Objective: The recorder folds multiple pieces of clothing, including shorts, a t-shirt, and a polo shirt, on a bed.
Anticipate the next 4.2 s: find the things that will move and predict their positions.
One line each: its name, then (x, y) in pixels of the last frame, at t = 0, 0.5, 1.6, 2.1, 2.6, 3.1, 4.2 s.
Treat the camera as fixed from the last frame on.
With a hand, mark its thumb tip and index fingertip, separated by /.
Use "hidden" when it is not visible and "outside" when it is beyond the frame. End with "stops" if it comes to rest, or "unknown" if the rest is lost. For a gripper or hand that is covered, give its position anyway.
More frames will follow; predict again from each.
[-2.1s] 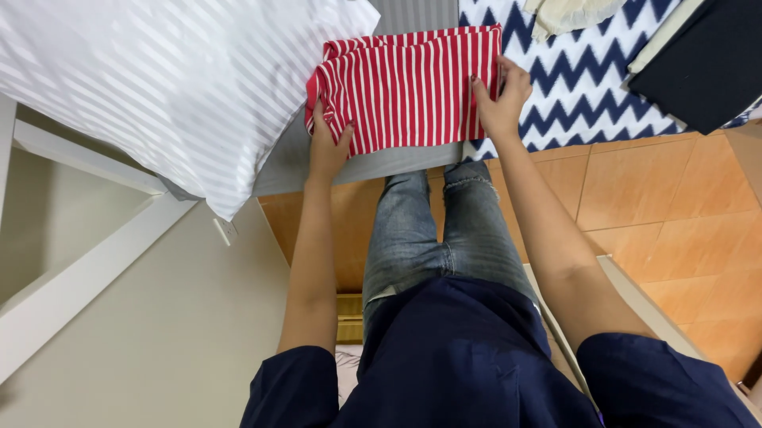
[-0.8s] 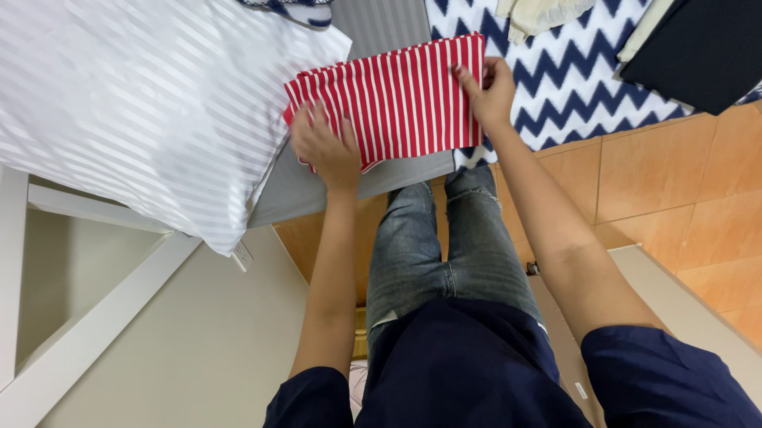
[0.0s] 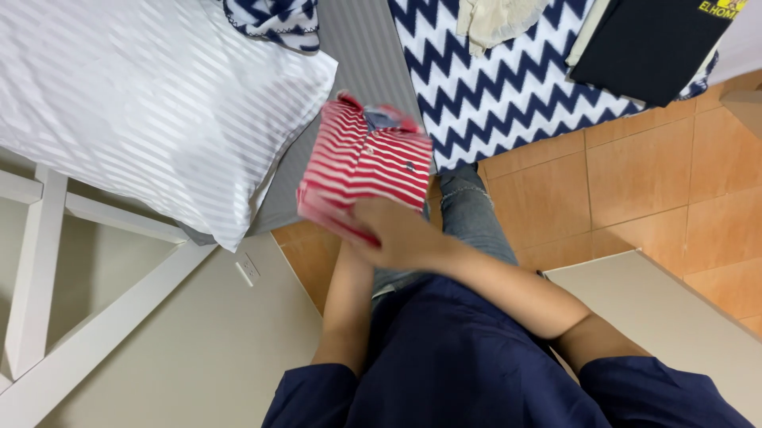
red and white striped polo shirt: (367, 166) (437, 133) (722, 67) (680, 23) (689, 13) outside outside
left hand: (351, 130)/(336, 114) (407, 124)/(406, 103) (625, 17)/(642, 22) (610, 74)/(581, 65) (603, 75)/(597, 65) outside outside
right hand: (357, 241)/(357, 221) (493, 279)/(495, 247) outside (703, 62)/(702, 52) (713, 59)/(714, 47) outside outside

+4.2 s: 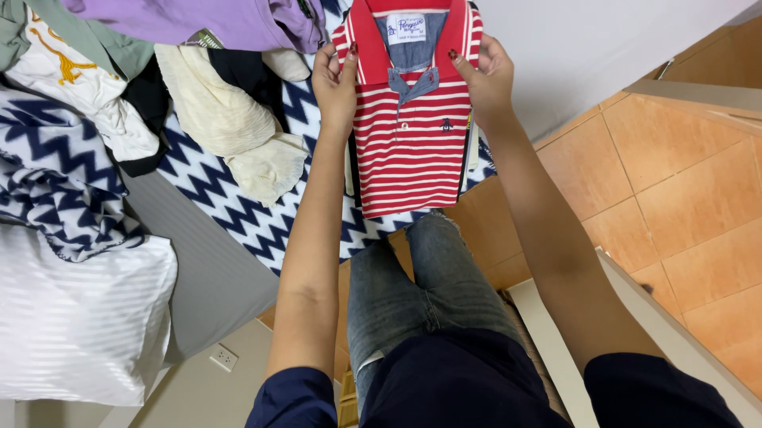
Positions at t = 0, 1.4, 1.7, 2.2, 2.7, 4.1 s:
red and white striped polo shirt: (410, 113) (413, 108) (413, 112) (420, 124) (433, 125) (434, 117)
left hand: (351, 53)/(345, 43) (386, 198)/(360, 187) (377, 200)/(355, 192) (370, 201)/(400, 174) (421, 213)/(415, 196) (432, 213)/(437, 208)
right hand: (455, 55)/(467, 37) (448, 187)/(457, 184) (450, 194)/(448, 194) (461, 207)/(445, 195) (504, 89)/(472, 82) (472, 120)/(475, 105)

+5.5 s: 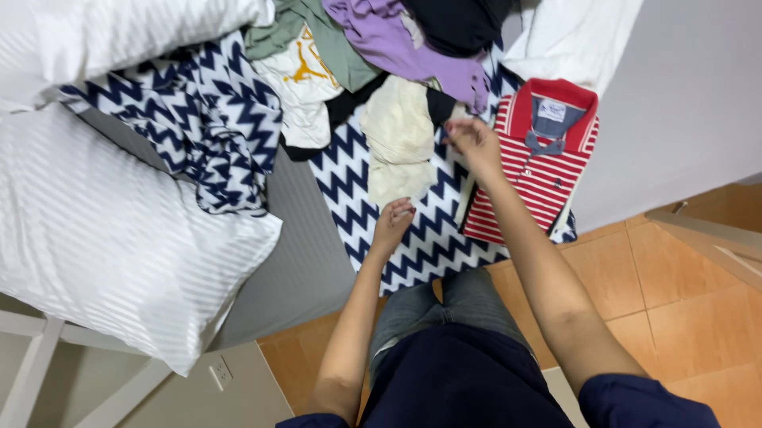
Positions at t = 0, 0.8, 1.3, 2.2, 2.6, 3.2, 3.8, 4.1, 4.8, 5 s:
black printed sweatshirt: (458, 24) outside (464, 70) (360, 293) (353, 295) (321, 249) (367, 199) (356, 205) (356, 206) (328, 224)
left hand: (411, 215)/(406, 199) (392, 177)/(401, 173) (455, 156)/(442, 129) (322, 394)/(347, 328) (264, 303)/(263, 288) (113, 337)/(121, 313) (328, 254)/(311, 242) (328, 244)/(308, 233) (277, 258)/(274, 248) (163, 306)/(168, 276)
right hand: (453, 131)/(453, 121) (409, 106)/(436, 90) (433, 238)/(436, 229) (417, 270)/(416, 234) (451, 274)/(439, 255) (532, 257)/(525, 245) (431, 241)/(431, 236) (411, 200)/(415, 189) (408, 157)/(428, 169) (426, 118)/(425, 128)

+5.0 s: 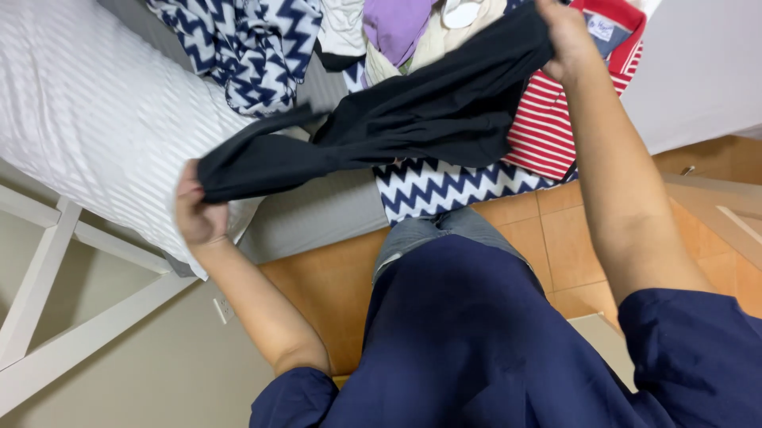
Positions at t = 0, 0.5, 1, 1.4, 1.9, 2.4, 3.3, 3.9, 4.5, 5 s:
black printed sweatshirt: (399, 119) (396, 102) (388, 146) (393, 155) (347, 59) (391, 118) (427, 168) (437, 225) (395, 203) (400, 212)
cream crumpled garment: (429, 48) (429, 48) (429, 48) (429, 48) (429, 48) (429, 48) (429, 48) (429, 48) (429, 48) (471, 77)
left hand: (203, 190)/(210, 158) (329, 161)/(323, 167) (266, 215)/(280, 189) (235, 196)/(242, 205) outside unknown
right hand: (526, 7)/(516, 26) (458, 110)/(457, 107) (440, 135)/(457, 128) (479, 159)/(482, 157) outside unknown

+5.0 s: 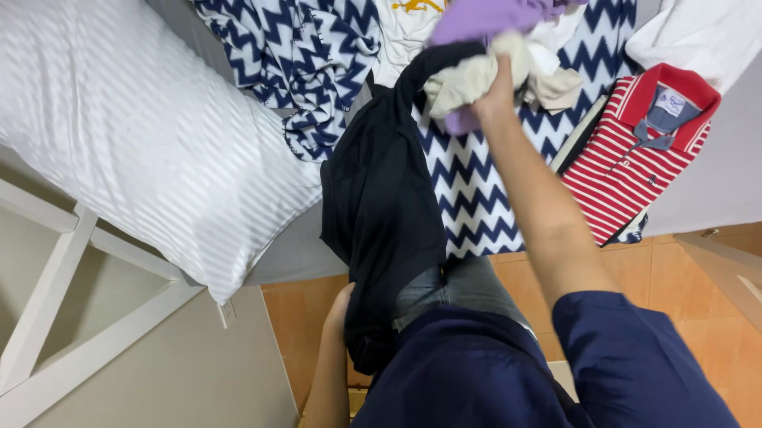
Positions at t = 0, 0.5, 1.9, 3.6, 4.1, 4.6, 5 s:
black printed sweatshirt: (383, 208) (419, 199) (429, 241) (268, 210) (405, 189) (421, 168) (444, 149)
cream crumpled garment: (470, 81) (492, 10) hidden hidden hidden hidden hidden
left hand: (361, 281)/(373, 289) (378, 254)/(385, 249) (365, 247)/(343, 264) (59, 370)/(51, 333) (293, 292)/(290, 290) (295, 191)/(291, 180) (327, 147)/(301, 137)

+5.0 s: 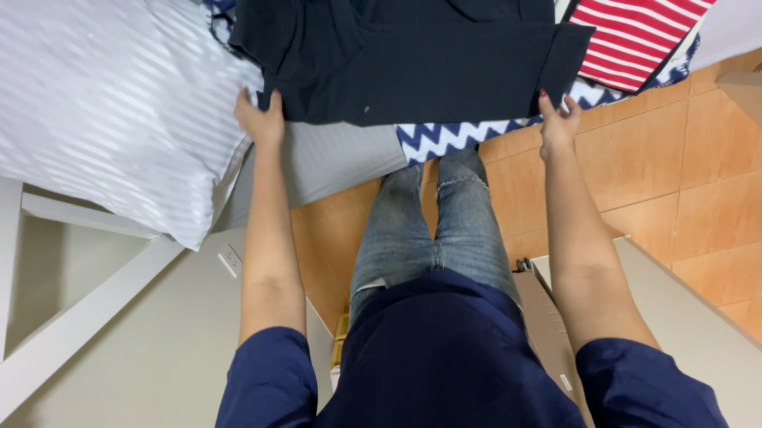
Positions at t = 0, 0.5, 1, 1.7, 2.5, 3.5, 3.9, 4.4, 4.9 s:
black printed sweatshirt: (411, 59) (417, 60) (431, 95) (414, 119) (42, 4) (394, 82) (387, 87) (411, 84) (438, 87)
left hand: (277, 90)/(245, 85) (264, 97)/(275, 90) (283, 173)/(282, 165) (258, 178)/(264, 166) outside (304, 201)/(262, 201) (319, 210)/(283, 197) (314, 199)/(301, 194) (316, 199)/(313, 197)
right hand: (543, 92)/(563, 94) (546, 97)/(542, 106) (585, 139)/(594, 126) (596, 103)/(596, 87) outside (544, 79)/(558, 65) (475, 114)/(490, 82) (444, 146)/(447, 121) (520, 119)/(521, 101)

